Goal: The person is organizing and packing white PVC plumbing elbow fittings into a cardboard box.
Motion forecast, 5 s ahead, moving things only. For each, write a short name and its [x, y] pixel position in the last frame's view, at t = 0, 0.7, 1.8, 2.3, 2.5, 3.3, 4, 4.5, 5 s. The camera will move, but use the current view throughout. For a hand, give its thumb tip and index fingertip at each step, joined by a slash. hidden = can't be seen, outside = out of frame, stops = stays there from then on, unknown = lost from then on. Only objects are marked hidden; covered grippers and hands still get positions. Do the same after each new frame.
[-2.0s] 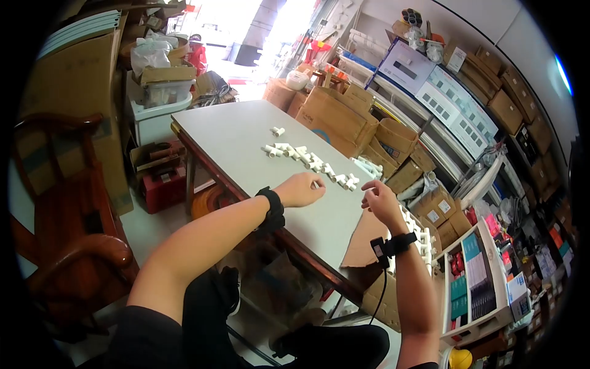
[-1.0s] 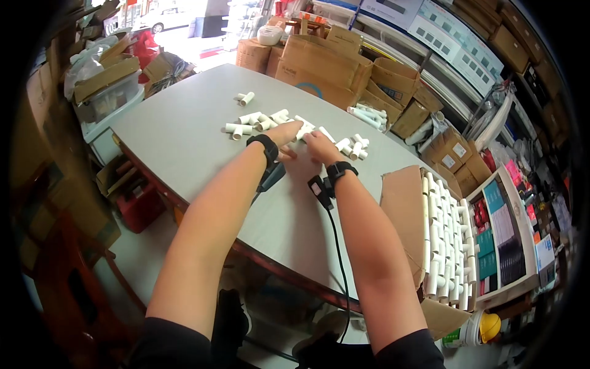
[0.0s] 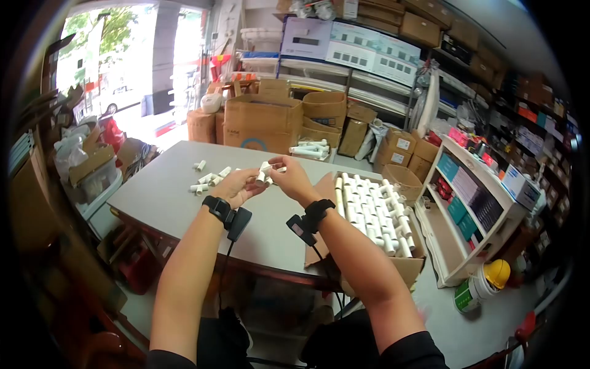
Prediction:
white PVC tee fitting: [265, 173] [411, 204] [413, 223] [412, 222] [410, 223] hidden hidden hidden hidden
white PVC tee fitting: [259, 176] [259, 176] [259, 176] [259, 176] [259, 176] [259, 176] [259, 176] [257, 177] [251, 188]
left hand: [259, 171]/[262, 169] [383, 214]/[378, 205] [343, 228]/[340, 225] [346, 227]/[342, 224] [343, 227]/[339, 222] [327, 225]/[322, 225] [257, 203]/[260, 201] [249, 203]/[253, 203] [250, 188]/[249, 186]
right hand: [270, 170]/[271, 164] [419, 208]/[417, 199] [419, 227]/[416, 221] [417, 225]/[416, 220] [416, 225]/[415, 219] [327, 175]/[341, 181] [250, 186]/[255, 179] [253, 183]/[251, 179] [246, 193]/[243, 186]

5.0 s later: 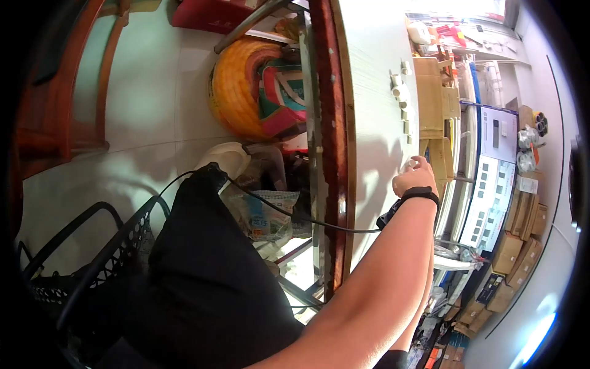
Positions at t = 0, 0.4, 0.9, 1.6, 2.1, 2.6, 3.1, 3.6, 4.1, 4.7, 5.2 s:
white PVC tee fitting: [411, 165] [430, 249] [454, 304] [374, 336] [367, 327] [367, 326] [367, 327] [364, 330] [360, 327] [374, 334] [364, 336]
left hand: [421, 178]/[419, 170] [419, 217]/[416, 209] [420, 256]/[412, 245] [390, 314]/[391, 297] [390, 313]/[391, 295] [389, 311]/[392, 290] [388, 318]/[392, 298] stops
right hand: [408, 163]/[413, 156] [437, 270]/[444, 259] [453, 343]/[461, 331] [383, 355]/[385, 349] [378, 345]/[382, 340] [376, 347]/[380, 342] [379, 349]/[385, 342] [374, 353]/[376, 348] [372, 348]/[374, 345] [382, 355]/[388, 350] [375, 351]/[381, 349]

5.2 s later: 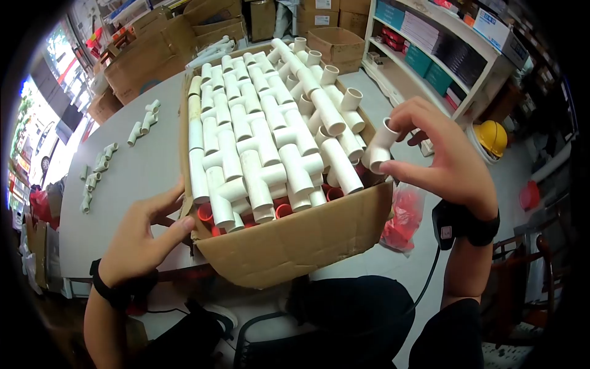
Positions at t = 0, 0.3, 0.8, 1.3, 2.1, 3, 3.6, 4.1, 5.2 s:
white PVC tee fitting: [380, 148] [375, 163] [355, 156] [365, 173] hidden hidden hidden [368, 175] hidden
white PVC tee fitting: [135, 133] [135, 133] [135, 133] [135, 133] [135, 133] [135, 133] hidden hidden [370, 124]
left hand: [191, 222]/[189, 181] [190, 224]/[185, 182] [189, 222]/[181, 181] [184, 226]/[178, 187] [131, 234]/[148, 224] [111, 218]/[118, 223] [112, 212]/[118, 217] [116, 212]/[122, 216] [118, 211]/[122, 212]
right hand: [388, 166]/[399, 133] [373, 160]/[403, 143] [352, 139]/[383, 152] [381, 169]/[385, 160] [454, 28]/[456, 40] [72, 142]/[84, 136] [130, 149]/[130, 143] [129, 166]/[132, 156] [382, 122]/[383, 116]

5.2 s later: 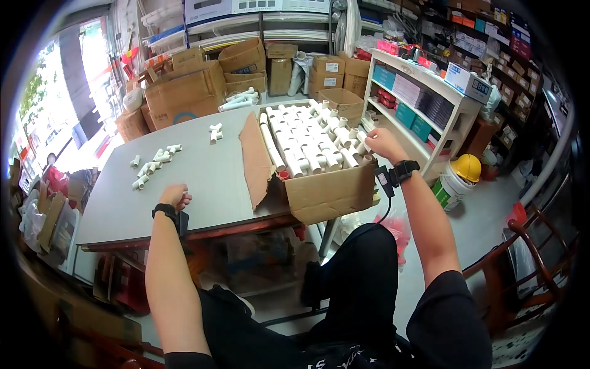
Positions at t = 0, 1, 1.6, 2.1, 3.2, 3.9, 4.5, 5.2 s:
white PVC tee fitting: [362, 143] [361, 145] [363, 142] [363, 140] [356, 148] [352, 154] stops
left hand: [186, 187]/[187, 190] [179, 190]/[181, 193] [177, 192]/[179, 195] [177, 192]/[179, 195] [177, 193]/[178, 196] [172, 194]/[176, 201] stops
right hand: [367, 141]/[369, 140] [364, 144]/[369, 145] [366, 145]/[369, 136] [367, 144]/[365, 137] [361, 158]/[365, 152] [356, 155]/[354, 145] [353, 156]/[354, 145] [353, 156]/[358, 149]

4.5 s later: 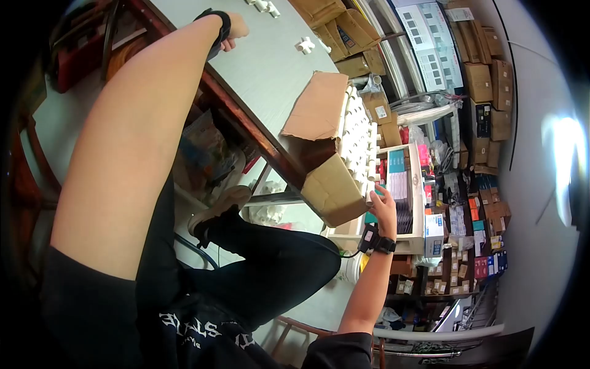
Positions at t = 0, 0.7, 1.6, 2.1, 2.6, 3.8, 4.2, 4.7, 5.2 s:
left hand: [240, 34]/[234, 39] [239, 32]/[233, 41] [214, 22]/[205, 28] [211, 23]/[204, 26] [208, 23]/[202, 26] [211, 17]/[200, 16] [209, 21]/[198, 20] [225, 13]/[215, 13] outside
right hand: [372, 193]/[375, 187] [372, 193]/[375, 192] [383, 183]/[382, 188] [371, 177]/[377, 173] [375, 173]/[376, 175] [295, 48]/[289, 56] [263, 45]/[255, 48] [264, 29]/[255, 26] [263, 34]/[254, 31]

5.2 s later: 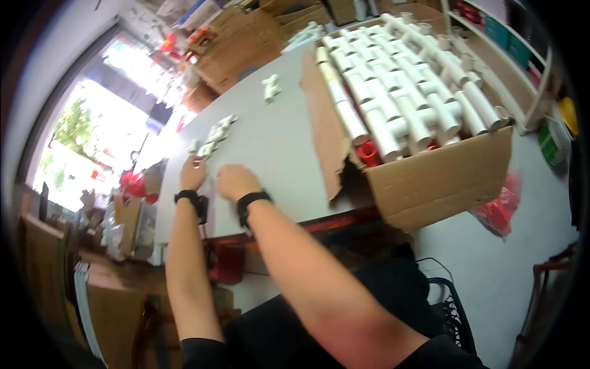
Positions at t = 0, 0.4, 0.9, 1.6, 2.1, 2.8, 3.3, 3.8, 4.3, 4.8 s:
white PVC tee fitting: [206, 150] [212, 145] [203, 138] [404, 47] [434, 59] [434, 64] [437, 66] [435, 66] stops
left hand: [202, 161]/[199, 158] [215, 153]/[207, 144] [202, 127]/[210, 128] [425, 54]/[413, 44] [455, 70]/[437, 50] [451, 81]/[440, 52] [464, 89]/[461, 62] [449, 74]/[442, 52] [263, 11]/[269, 12] [195, 163]/[195, 162]
right hand: [222, 178]/[223, 180] [218, 159]/[219, 163] [226, 173]/[225, 177] [231, 166]/[227, 167] [230, 162]/[228, 163] [228, 164]/[227, 165] [229, 165]/[228, 167] [229, 169]/[229, 170] [238, 161]/[238, 163] [245, 154]/[242, 158]

